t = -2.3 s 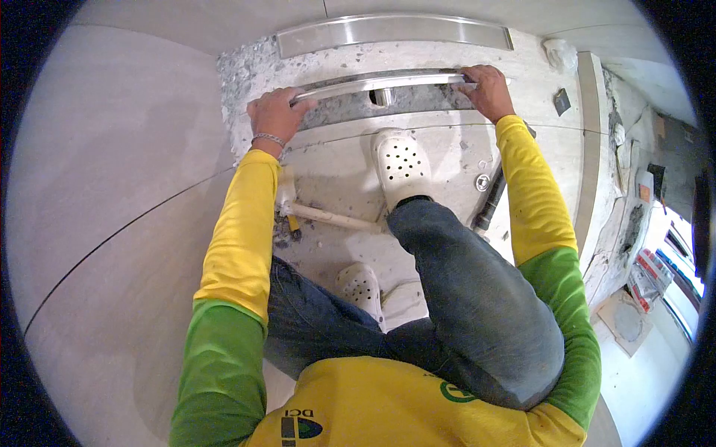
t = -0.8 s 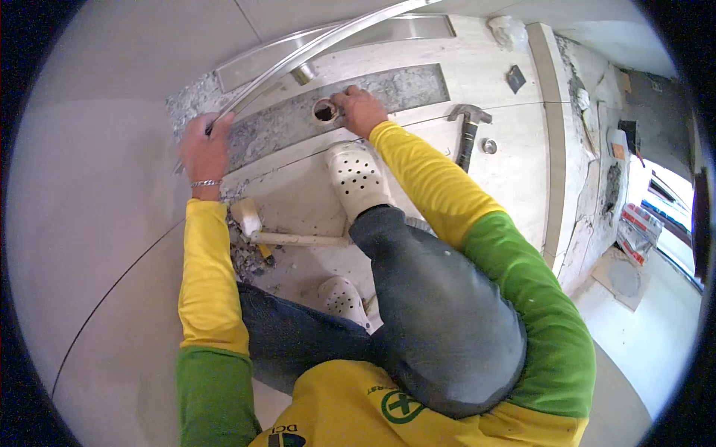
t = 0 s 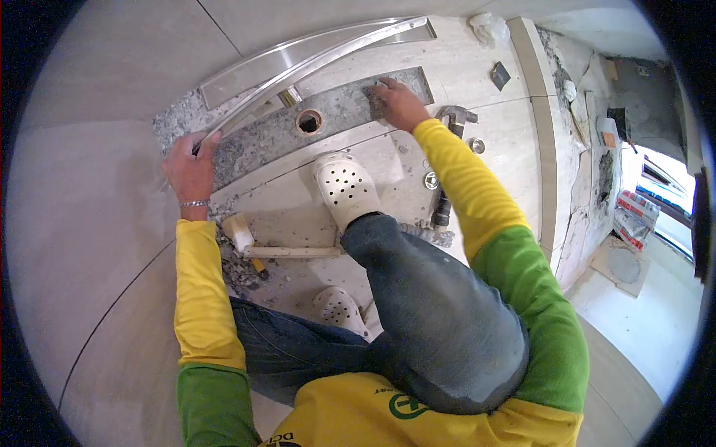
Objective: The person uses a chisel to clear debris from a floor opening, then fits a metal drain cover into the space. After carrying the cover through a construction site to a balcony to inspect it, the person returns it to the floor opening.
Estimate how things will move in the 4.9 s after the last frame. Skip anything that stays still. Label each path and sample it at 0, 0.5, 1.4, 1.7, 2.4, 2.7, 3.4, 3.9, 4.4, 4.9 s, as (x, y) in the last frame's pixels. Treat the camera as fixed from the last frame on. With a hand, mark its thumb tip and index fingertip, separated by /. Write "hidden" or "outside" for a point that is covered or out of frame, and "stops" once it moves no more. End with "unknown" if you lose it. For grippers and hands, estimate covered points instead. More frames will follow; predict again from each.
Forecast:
long steel drain tray with round outlet: (284, 80) (281, 79) (270, 72) (272, 70) (273, 77) (282, 79) (262, 78) (239, 86) (258, 101) (247, 94)
left hand: (217, 133)/(205, 136) (214, 133)/(199, 137) (202, 133)/(189, 137) (202, 131)/(188, 135) (204, 132)/(192, 137) (208, 133)/(196, 137) (189, 140)/(175, 143) (171, 156)/(160, 160) (190, 153)/(180, 159) (181, 151)/(171, 155)
right hand: (376, 103)/(373, 93) (381, 100)/(382, 98) (366, 126)/(369, 120) (369, 98)/(368, 84) (396, 120)/(398, 116) (353, 116)/(377, 92) (384, 101)/(387, 97) (380, 98)/(384, 95) (391, 148)/(393, 140) (379, 112)/(379, 110)

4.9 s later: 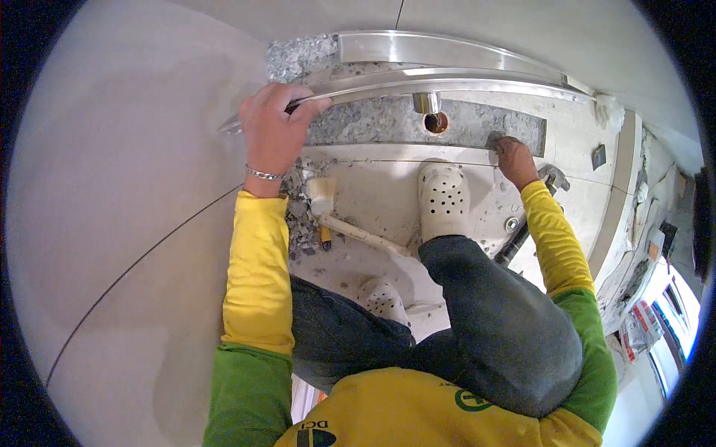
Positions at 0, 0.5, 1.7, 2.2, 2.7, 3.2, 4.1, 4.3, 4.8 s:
long steel drain tray with round outlet: (426, 82) (427, 77) (430, 89) (433, 106) (444, 130) (436, 121) stops
left hand: (326, 100)/(308, 98) (327, 98)/(309, 97) (327, 110)/(305, 105) (339, 117)/(320, 114) (375, 134)/(362, 125) (369, 147)/(360, 135) (372, 148)/(366, 137) stops
right hand: (500, 145)/(499, 143) (499, 132)/(502, 128) (378, 136)/(368, 128) (425, 198)/(415, 159) (495, 156)/(486, 117) (479, 145)/(479, 96) (479, 150)/(483, 104) stops

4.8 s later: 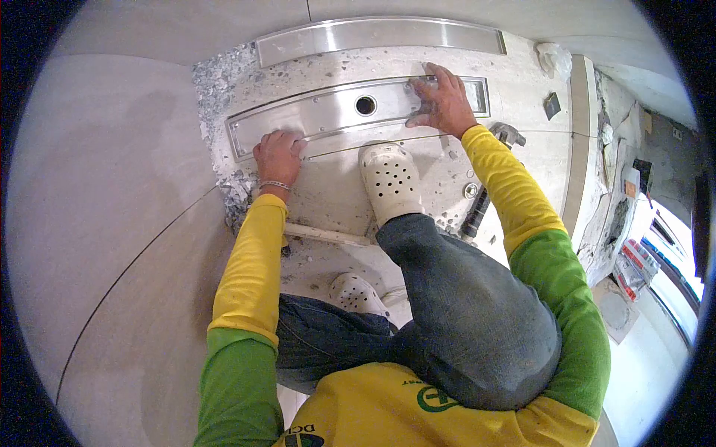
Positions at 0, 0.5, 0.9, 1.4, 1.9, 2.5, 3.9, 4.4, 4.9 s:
left hand: (303, 141)/(298, 135) (302, 138)/(295, 136) (311, 115)/(283, 94) (309, 91)/(264, 88) (310, 91)/(265, 83) (312, 90)/(263, 88) (320, 90)/(272, 85) (325, 105)/(276, 87) unknown
right hand: (414, 122)/(412, 77) (409, 121)/(418, 75) (427, 99)/(459, 73) (422, 91)/(467, 73) (422, 91)/(466, 72) (429, 93)/(467, 74) stops

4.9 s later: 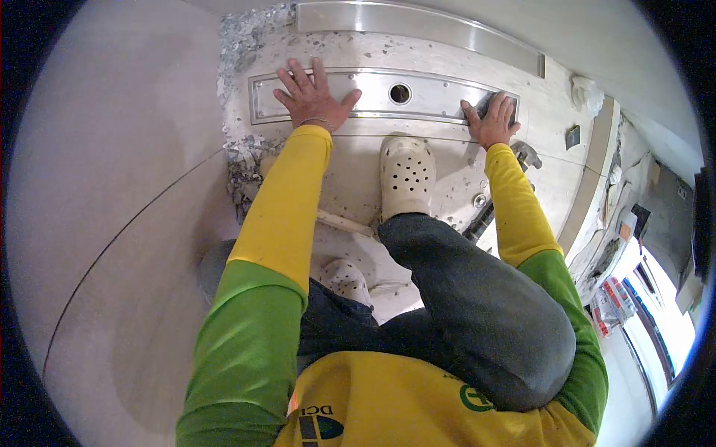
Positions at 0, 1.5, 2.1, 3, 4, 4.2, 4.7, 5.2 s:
right hand: (464, 101)/(505, 91) (462, 71)/(500, 79) (465, 66)/(506, 76) (474, 70)/(512, 81) (449, 98)/(489, 81) (450, 97)/(490, 81) (448, 97)/(488, 80) (439, 115)/(483, 87)

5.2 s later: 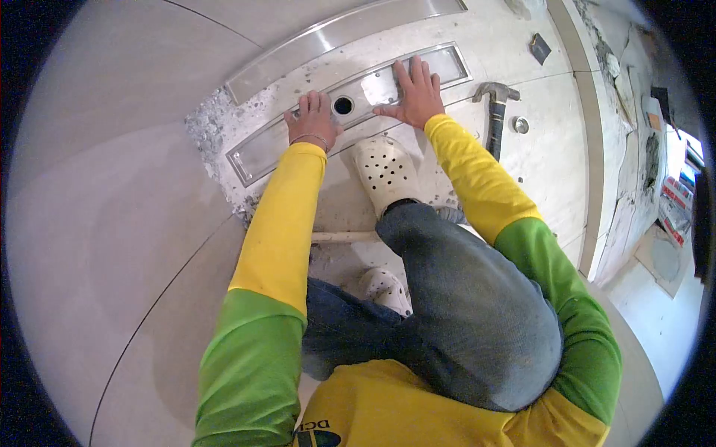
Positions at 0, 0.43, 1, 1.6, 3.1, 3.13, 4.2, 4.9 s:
long steel drain tray with round outlet: (343, 106) (343, 105) (343, 105) (343, 105) (664, 317) (678, 308) hidden hidden
left hand: (338, 125)/(323, 91) (336, 129)/(319, 96) (312, 101)/(305, 92) (311, 102)/(307, 94) outside outside outside outside
right hand: (378, 106)/(400, 58) (488, 62)/(509, 49) (499, 7)/outside (417, 57)/(406, 46) outside/(605, 435) (615, 446)/(605, 438) unknown

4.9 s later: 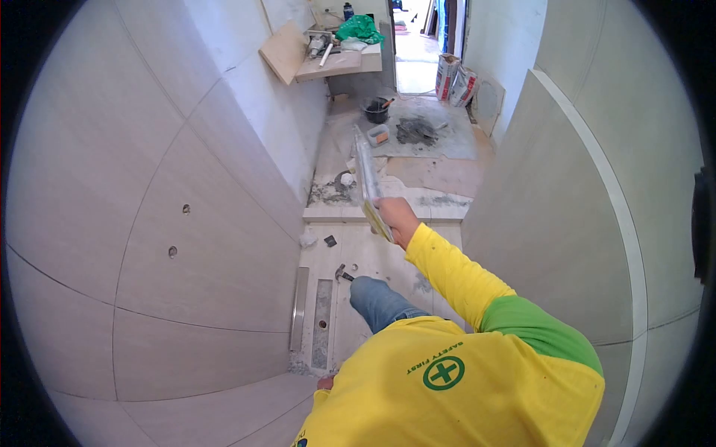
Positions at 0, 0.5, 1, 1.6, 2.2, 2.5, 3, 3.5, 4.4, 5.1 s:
long steel drain tray with round outlet: (366, 173) (396, 142) (437, 103) (481, 113) (476, 94) (469, 68) (438, 39) (431, 32) (439, 27) (475, 37)
left hand: (339, 373)/(336, 371) (337, 355)/(332, 354) (351, 199)/(350, 200) (369, 168)/(368, 169) (442, 73)/(441, 76) (421, 88)/(419, 90) (409, 69)/(408, 72) (405, 35)/(404, 38) (403, 31)/(401, 33) (459, 24)/(461, 25)
right hand: (372, 199)/(370, 207) (409, 181)/(405, 185) (450, 130)/(447, 130) (492, 127)/(490, 129) (479, 87)/(479, 92) (479, 63)/(481, 68) (448, 38)/(450, 42) (436, 29)/(438, 33) (440, 26)/(440, 27) (469, 33)/(471, 34)

